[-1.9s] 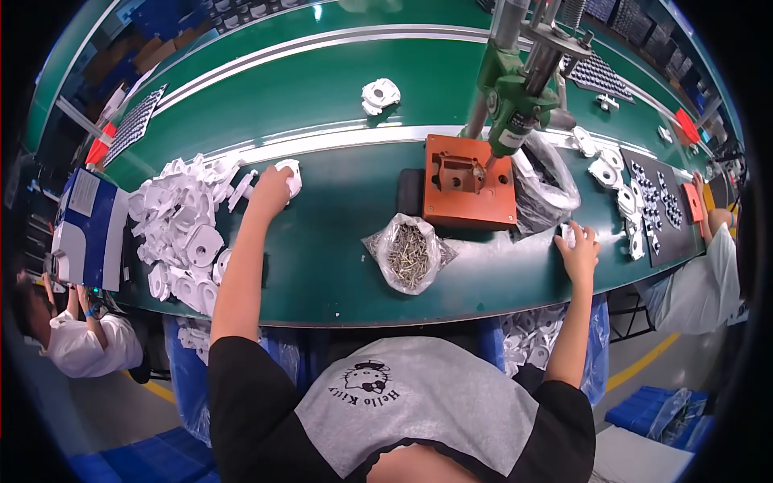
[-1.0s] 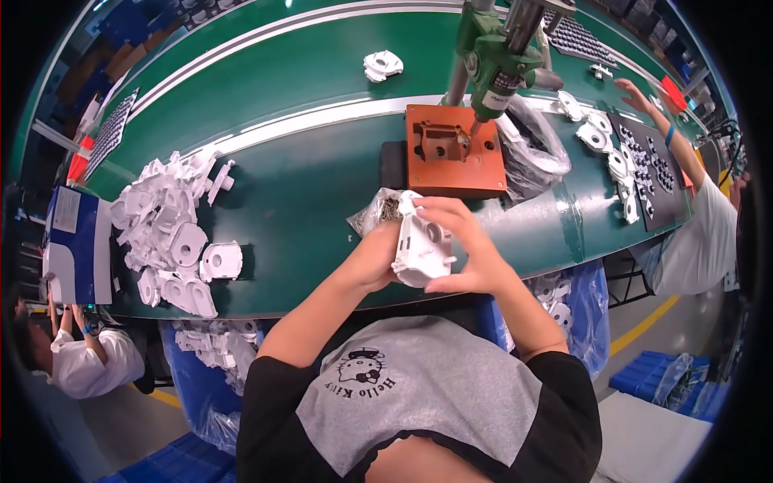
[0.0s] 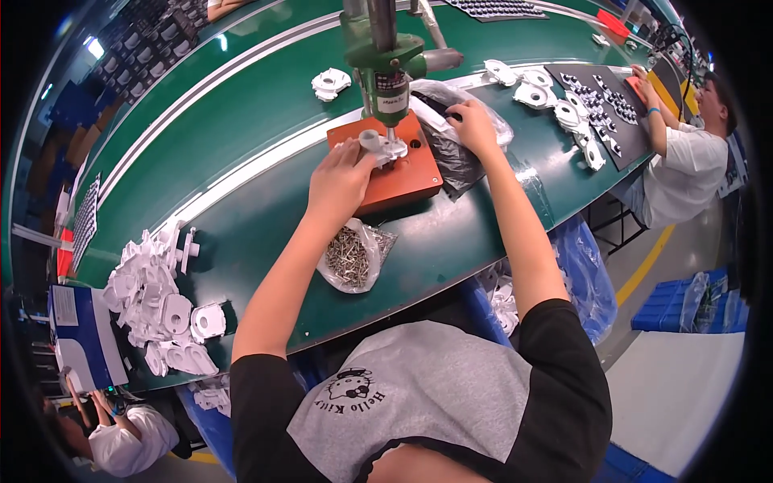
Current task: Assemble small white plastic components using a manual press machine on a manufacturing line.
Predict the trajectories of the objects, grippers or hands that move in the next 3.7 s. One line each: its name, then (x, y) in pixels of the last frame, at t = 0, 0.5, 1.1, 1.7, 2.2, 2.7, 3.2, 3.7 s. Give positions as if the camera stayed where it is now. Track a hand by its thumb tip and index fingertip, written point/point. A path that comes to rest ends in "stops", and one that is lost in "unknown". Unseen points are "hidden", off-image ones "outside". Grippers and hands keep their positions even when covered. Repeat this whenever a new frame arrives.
left hand: (371, 168)/(366, 159) (378, 169)/(371, 163) (398, 196)/(381, 158) (390, 182)/(378, 157) (391, 178)/(377, 154) (395, 184)/(374, 148) stops
right hand: (449, 117)/(448, 110) (450, 112)/(452, 110) (402, 140)/(407, 140) (403, 155)/(409, 146) (395, 223)/(396, 217) (444, 215)/(445, 209) (400, 140)/(405, 130) (401, 139)/(402, 131)

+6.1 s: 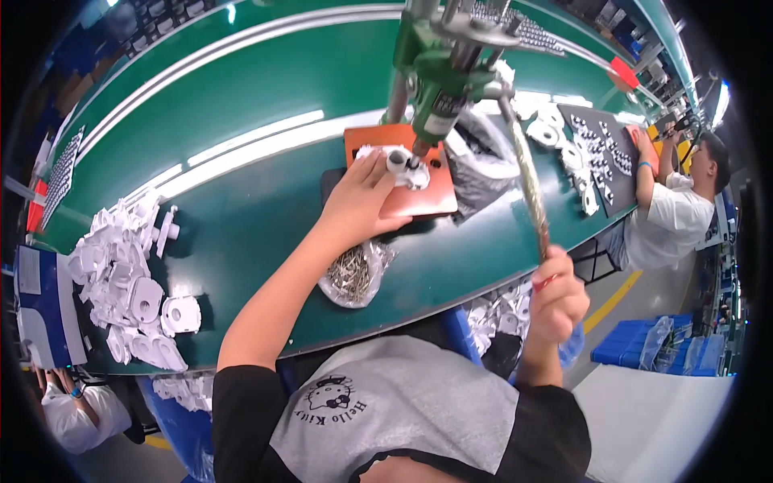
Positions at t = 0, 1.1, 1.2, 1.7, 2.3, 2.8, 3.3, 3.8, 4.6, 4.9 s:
white plastic housing with tube socket: (397, 164) (257, 99) (354, 66) stops
white plastic cover plate: (406, 175) (262, 104) (356, 72) stops
white plastic housing with tube socket: (167, 231) (167, 231) (167, 231) (191, 218) (337, 274) (352, 266) (392, 198) (410, 155) (404, 162) (400, 161)
white plastic cover plate: (588, 200) (588, 200) (592, 195) (582, 212) (357, 257) (368, 255) (394, 201) (420, 165) (413, 176) (407, 177)
left hand: (406, 217)/(391, 174) (286, 109)/(269, 100) (249, 131)/(229, 119) (183, 206)/(180, 193) (328, 240)/(339, 208) (354, 249)/(346, 202) (378, 220)/(370, 202) (395, 174)/(397, 167) (399, 187)/(395, 171) (401, 187)/(397, 171)
right hand: (552, 305)/(542, 309) (577, 203)/(586, 198) (575, 195)/(589, 193) (592, 207)/(584, 205) (343, 291)/(341, 189) (349, 265)/(343, 192) (403, 195)/(411, 148) (467, 136)/(472, 132) (448, 143)/(445, 133) (425, 163)/(424, 155)

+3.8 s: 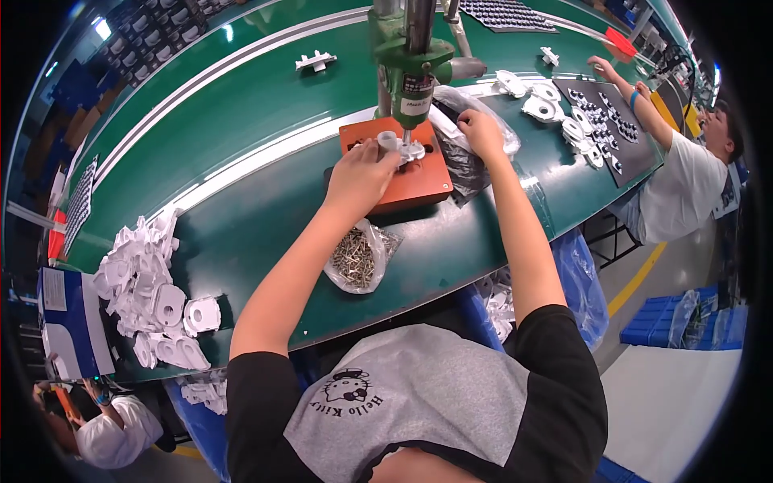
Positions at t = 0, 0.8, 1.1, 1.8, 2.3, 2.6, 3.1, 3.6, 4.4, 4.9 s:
white plastic cover plate: (403, 153) (392, 165) (385, 166) (390, 166) (393, 165) (395, 163) (396, 163) (398, 164) (404, 161) (411, 160)
right hand: (459, 123)/(464, 118) (436, 131)/(432, 122) (414, 153)/(413, 145) (366, 250)/(358, 242) (384, 212)/(379, 208) (425, 145)/(425, 133) (410, 143)/(415, 134) (413, 152)/(414, 141) (511, 36)/(496, 25) outside

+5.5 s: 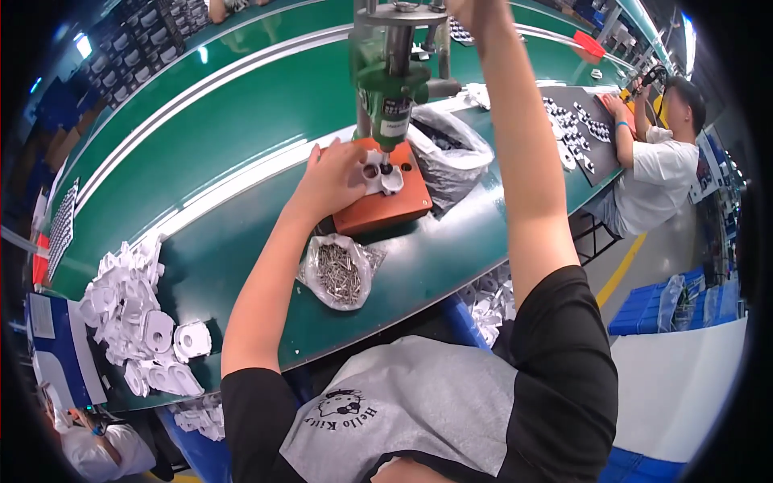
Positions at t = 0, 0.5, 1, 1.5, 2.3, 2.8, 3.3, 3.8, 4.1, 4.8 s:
white plastic housing with tube socket: (376, 173) (264, 139) (334, 108) (334, 108) (334, 108) (334, 108) (334, 108) (334, 108) (334, 108) hidden
white plastic cover plate: (385, 181) (270, 142) (336, 113) (336, 113) (336, 113) (336, 113) (336, 113) (336, 113) (336, 113) hidden
white plastic housing with tube socket: (192, 339) (192, 339) (195, 347) (272, 271) (323, 259) (352, 226) (373, 169) (369, 176) stops
white plastic cover plate: (505, 119) (509, 117) (519, 114) (386, 229) (352, 248) (365, 231) (379, 174) (378, 182) (382, 180) (392, 174)
small black plastic insert: hidden hidden hidden hidden hidden hidden hidden (419, 138) (381, 170) (380, 172)
left hand: (360, 175)/(358, 149) (281, 144)/(267, 135) (193, 343)/(183, 321) (261, 267)/(257, 269) (307, 260)/(323, 238) (349, 257)/(330, 236) (362, 189)/(363, 182) (366, 200)/(364, 189) (359, 199)/(365, 184) (354, 194)/(366, 180)
right hand: outside (498, 133)/(499, 125) (513, 108)/(524, 103) (386, 219)/(377, 196) (342, 231)/(330, 207) (347, 238)/(326, 239) (437, 136)/(440, 134) (424, 133)/(422, 121) (384, 164)/(387, 159) (370, 236)/(370, 227)

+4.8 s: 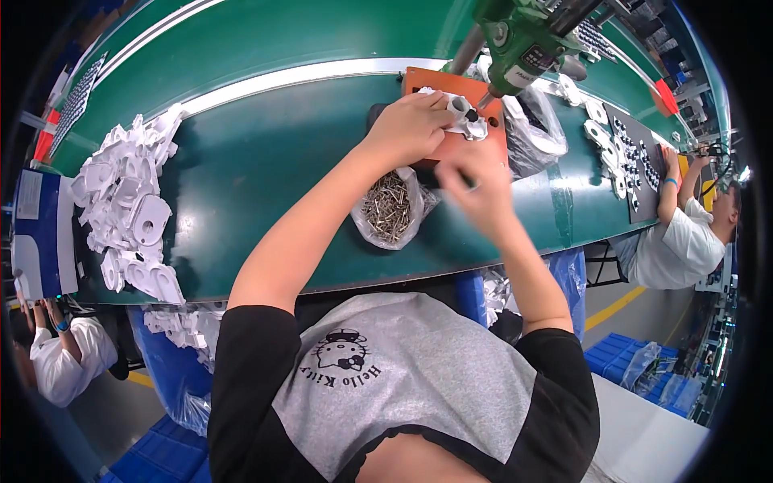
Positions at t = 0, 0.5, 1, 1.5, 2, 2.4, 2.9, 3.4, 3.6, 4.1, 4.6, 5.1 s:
white plastic housing with tube socket: (458, 112) (462, 113) (464, 112) (462, 112) (463, 111) (455, 108) (467, 107) (480, 110) (482, 107) outside stops
white plastic cover plate: (466, 124) (471, 125) (473, 126) (470, 124) (471, 125) (464, 123) (475, 121) (484, 125) (486, 118) (371, 4) stops
white plastic housing with tube socket: (150, 220) (150, 220) (150, 220) (150, 220) (150, 220) (150, 220) (150, 220) (150, 220) (150, 220) (150, 220) (148, 215) (163, 204)
white plastic cover plate: (568, 89) (568, 89) (568, 89) (568, 89) (568, 89) hidden hidden hidden hidden (578, 99) (584, 141) (471, 166)
metal press lever with red grip: hidden hidden hidden hidden hidden hidden (614, 140) (651, 48) (569, 41) hidden hidden hidden
left hand: (436, 126)/(453, 117) (439, 127)/(453, 119) (440, 129)/(449, 121) (438, 129)/(451, 123) (438, 128)/(453, 122) (431, 132)/(446, 124) (442, 131)/(455, 122) (445, 120)/(456, 91) (439, 118)/(433, 96) (384, 38)/(370, 22) (162, 220)/(139, 197) (155, 184)/(149, 172)
right hand: (442, 175)/(447, 165) (392, 217)/(393, 212) (493, 114)/(490, 114) (487, 110)/(486, 104) (478, 115)/(481, 104) outside (658, 227)/(647, 232) unknown

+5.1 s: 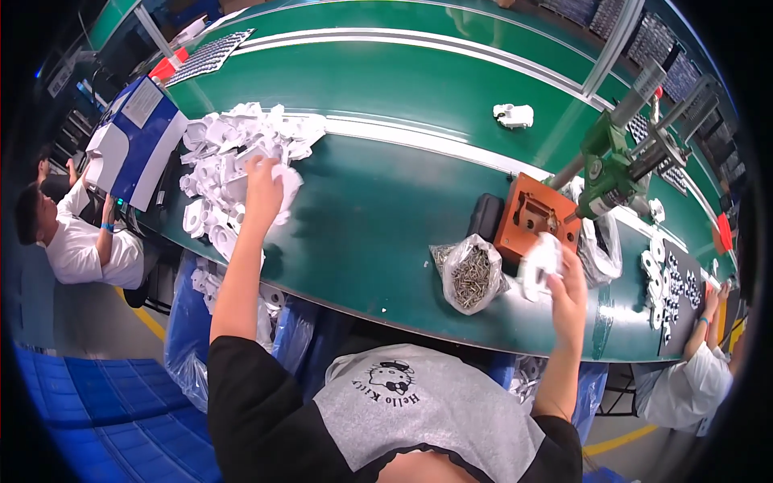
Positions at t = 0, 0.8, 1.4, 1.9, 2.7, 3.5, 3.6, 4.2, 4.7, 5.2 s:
white plastic housing with tube socket: (280, 193) (469, 233) (481, 226) (478, 233) (498, 229) (555, 219) (552, 222) stops
white plastic cover plate: (541, 266) (485, 227) (495, 222) (492, 232) (521, 237) (564, 230) (561, 233) (553, 234) stops
left hand: (278, 174)/(277, 161) (461, 189)/(463, 185) (467, 223)/(478, 218) (461, 217)/(470, 223) (484, 228)/(482, 213) (534, 229)/(538, 220) (531, 231)/(533, 224) (528, 233)/(529, 226) (526, 230)/(534, 224) (526, 225)/(532, 221)
right hand: (551, 273)/(556, 245) (495, 219)/(493, 200) (512, 205)/(508, 189) (495, 218)/(492, 203) (502, 229)/(494, 203) (598, 239)/(599, 236) (595, 238)/(597, 235) (605, 229)/(604, 219) (556, 233)/(559, 226) (506, 268)/(510, 257)

